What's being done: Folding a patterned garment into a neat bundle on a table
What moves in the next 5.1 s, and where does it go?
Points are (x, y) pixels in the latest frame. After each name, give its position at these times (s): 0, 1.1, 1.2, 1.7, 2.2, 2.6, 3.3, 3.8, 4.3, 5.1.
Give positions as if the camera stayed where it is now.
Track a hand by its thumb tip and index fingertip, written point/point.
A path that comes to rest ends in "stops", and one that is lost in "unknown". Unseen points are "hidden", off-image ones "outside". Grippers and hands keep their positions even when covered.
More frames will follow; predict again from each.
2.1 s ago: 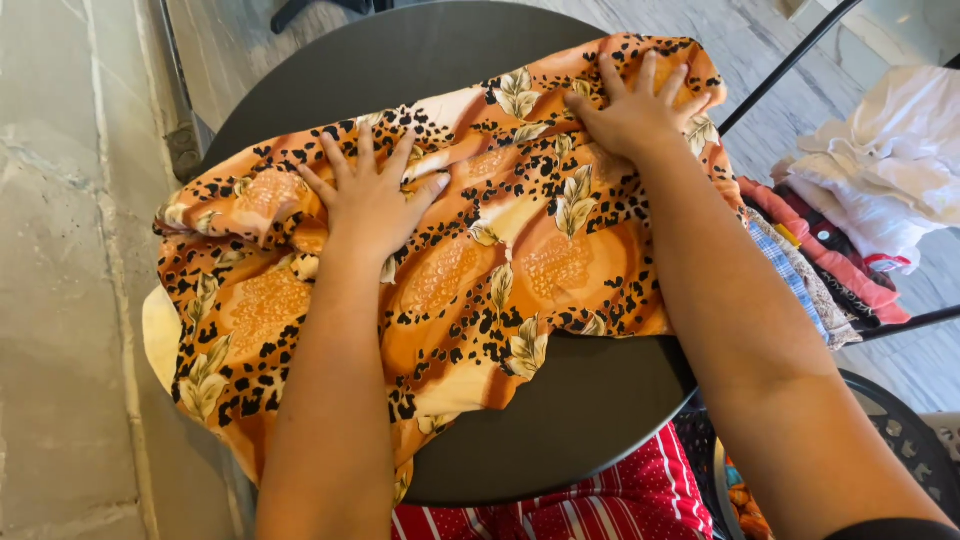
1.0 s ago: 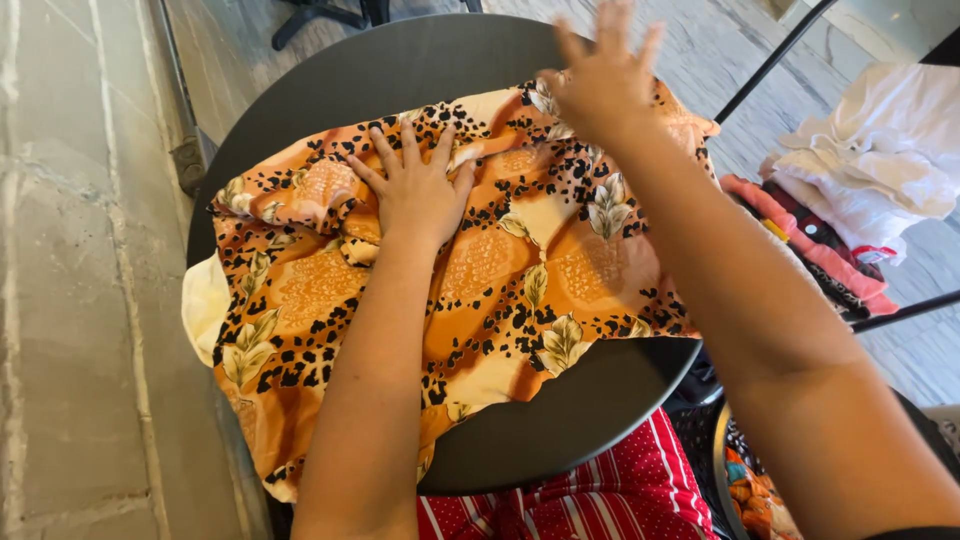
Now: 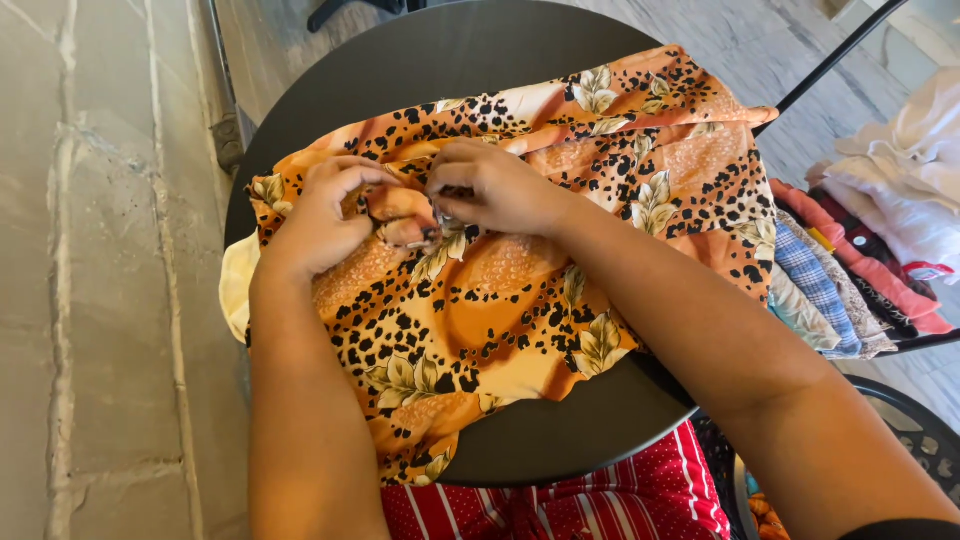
orange leopard and leaf print garment: (487, 258) (486, 255) (484, 255) (487, 253) (481, 254) (484, 254) (479, 250) (482, 250) (479, 249) (470, 237)
left hand: (361, 225)/(395, 182) (350, 194)/(335, 149) (350, 188)/(323, 144) (382, 154)/(387, 117) (474, 172)/(443, 124) (463, 189)/(433, 112) (378, 175)/(417, 130) (436, 158)/(436, 130) (471, 180)/(431, 123) (451, 168)/(420, 112)
right hand: (440, 202)/(434, 193) (470, 131)/(461, 114) (466, 128)/(457, 110) (464, 133)/(459, 122) (507, 121)/(512, 90) (507, 172)/(478, 129) (490, 147)/(472, 135) (487, 129)/(478, 122) (536, 113)/(562, 69) (642, 69)/(647, 35)

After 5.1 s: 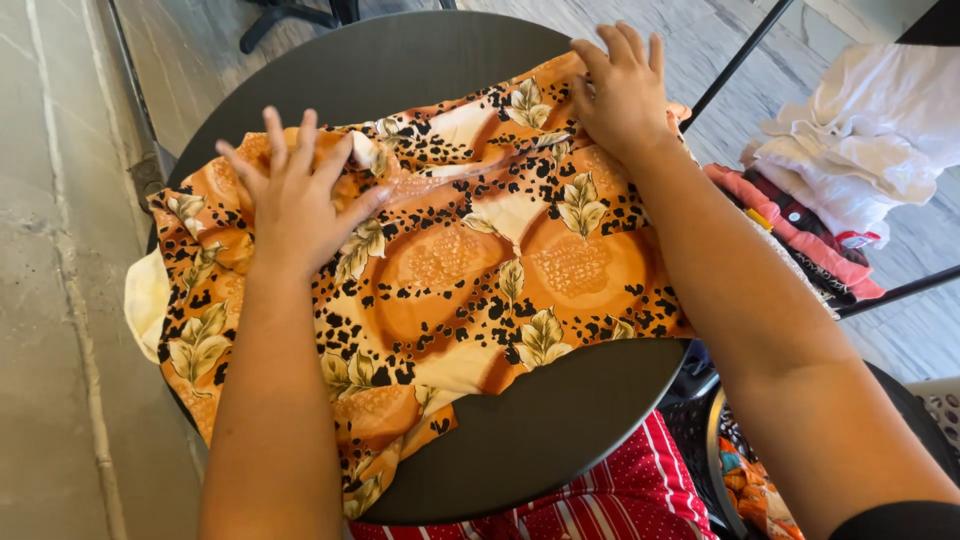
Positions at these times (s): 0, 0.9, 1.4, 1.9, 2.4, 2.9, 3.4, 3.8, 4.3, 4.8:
left hand: (388, 188)/(352, 133) (407, 171)/(408, 154) (406, 192)/(430, 171) (414, 196)/(446, 164) (444, 198)/(448, 160) (337, 144)/(306, 99) (380, 166)/(317, 137) (370, 171)/(309, 143) (362, 168)/(304, 137) (337, 160)/(295, 132)
right hand: (570, 72)/(571, 38) (494, 134)/(491, 122) (580, 97)/(569, 81) (575, 117)/(551, 87) (469, 121)/(507, 81) (525, 87)/(577, 48) (543, 85)/(602, 36) (378, 184)/(386, 143) (522, 108)/(539, 62) (520, 97)/(526, 64)

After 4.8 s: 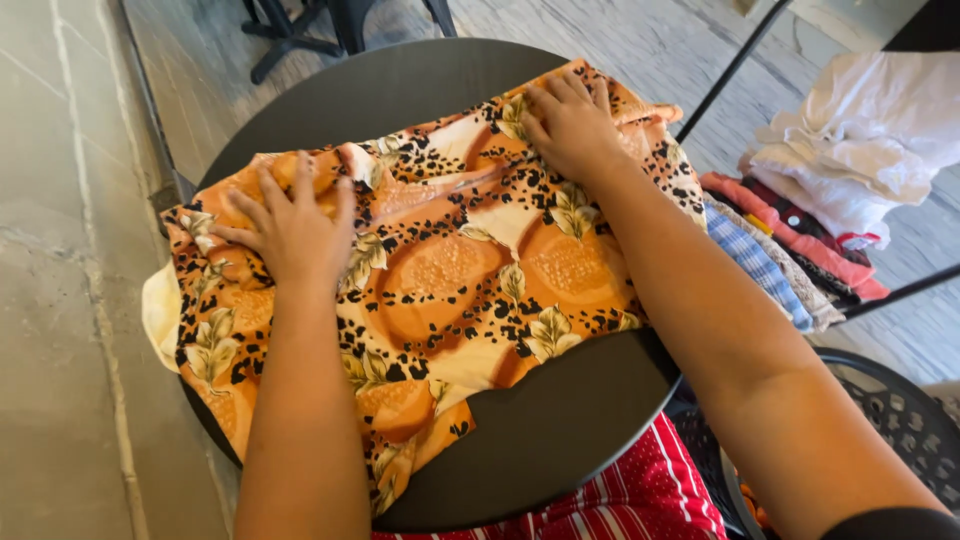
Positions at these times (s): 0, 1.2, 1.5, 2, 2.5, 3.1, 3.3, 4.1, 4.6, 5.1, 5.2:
left hand: (345, 178)/(304, 153) (410, 198)/(410, 184) (416, 194)/(407, 181) (409, 201)/(412, 200) (419, 191)/(384, 134) (417, 189)/(394, 151) (417, 189)/(396, 151) (376, 178)/(356, 141) (383, 208)/(326, 157) (302, 223)/(243, 206) (293, 217)/(225, 203)
right hand: (519, 114)/(524, 83) (571, 122)/(554, 110) (619, 109)/(600, 91) (617, 114)/(607, 118) (479, 141)/(466, 114) (561, 107)/(576, 72) (557, 108)/(575, 72) (393, 174)/(368, 133) (385, 203)/(353, 166) (391, 209)/(356, 186) (388, 207)/(358, 178)

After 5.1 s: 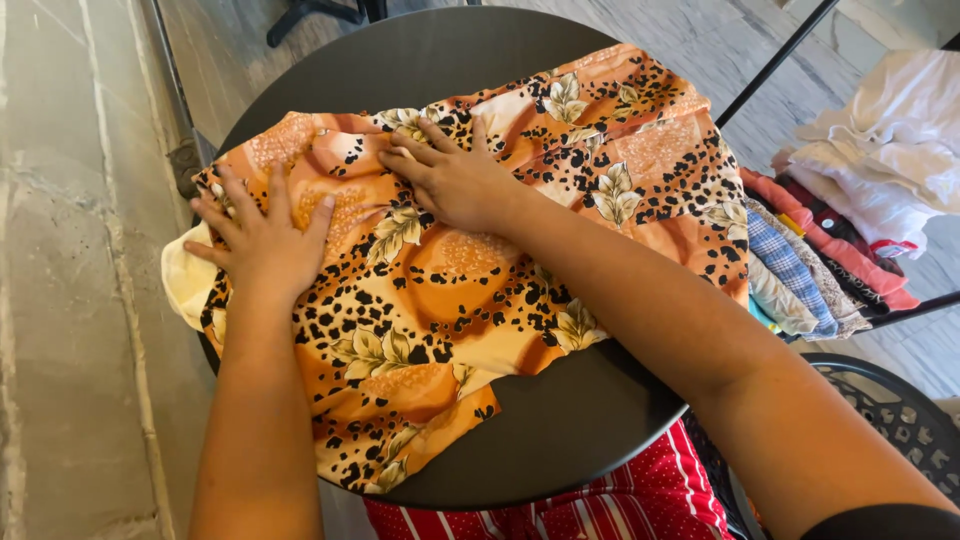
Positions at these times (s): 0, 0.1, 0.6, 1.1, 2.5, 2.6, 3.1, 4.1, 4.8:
orange leopard and leaf print garment: (447, 247) (447, 248) (447, 245) (447, 245) (443, 233) (443, 232) (444, 231) (461, 229) (462, 234)
left hand: (327, 192)/(269, 171) (319, 185)/(251, 166) (311, 160)/(260, 151) (389, 153)/(339, 140) (390, 149)/(316, 123) (400, 138)/(319, 98) (458, 169)/(424, 119) (473, 170)/(451, 125) (504, 362)/(459, 335)
right hand: (417, 183)/(383, 157) (414, 182)/(385, 150) (404, 188)/(383, 151) (400, 178)/(380, 144) (653, 68)/(669, 55) (659, 65)/(679, 48) (620, 79)/(633, 44) (595, 104)/(594, 55) (661, 298)/(635, 276)

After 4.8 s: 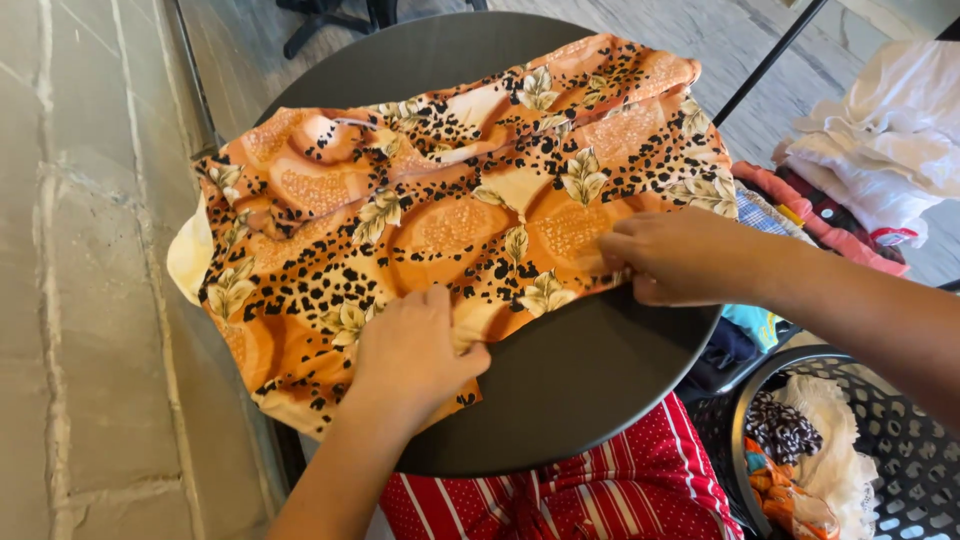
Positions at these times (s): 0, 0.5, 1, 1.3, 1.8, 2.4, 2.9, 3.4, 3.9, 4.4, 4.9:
orange leopard and leaf print garment: (446, 225) (443, 188) (444, 169) (445, 177) (451, 180) (447, 182) (448, 181) (433, 185) (422, 191) stops
left hand: (487, 347)/(444, 323) (345, 300)/(334, 283) (334, 175)/(312, 125) (478, 149)/(475, 101) (461, 178)/(454, 140) (450, 166)/(444, 166) (431, 169)/(441, 163) (405, 159)/(415, 141) (523, 180)/(508, 131) (590, 128)/(573, 101) (585, 129)/(570, 101)
right hand: (641, 284)/(617, 264) (629, 180)/(622, 188) (576, 116)/(567, 118) (582, 138)/(561, 117) (691, 129)/(663, 116) (682, 44)/(681, 35) (666, 77)/(638, 75) (624, 93)/(597, 85) (628, 114)/(673, 108) (683, 106)/(687, 121) (656, 62)/(676, 89)

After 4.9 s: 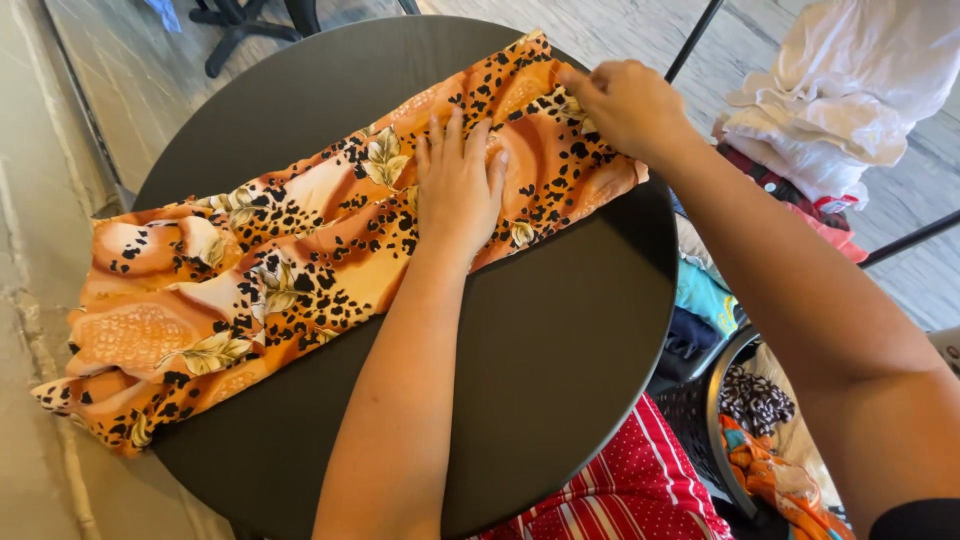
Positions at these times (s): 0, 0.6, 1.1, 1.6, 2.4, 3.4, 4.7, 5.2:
orange leopard and leaf print garment: (342, 240) (343, 241) (355, 238) (370, 238) (364, 243) (367, 228) (356, 238) (361, 236)
left hand: (502, 149)/(485, 119) (460, 141)/(457, 119) (427, 151)/(402, 120) (355, 223)/(340, 182) (345, 225)/(338, 185) (102, 266)/(120, 242) (58, 248)/(76, 235) (102, 237)/(104, 218)
right hand: (567, 69)/(594, 92) (555, 89)/(580, 38) (469, 151)/(457, 110) (547, 111)/(541, 72) (445, 166)/(442, 121) (273, 256)/(246, 262) (276, 236)/(249, 228) (262, 232)/(258, 229)

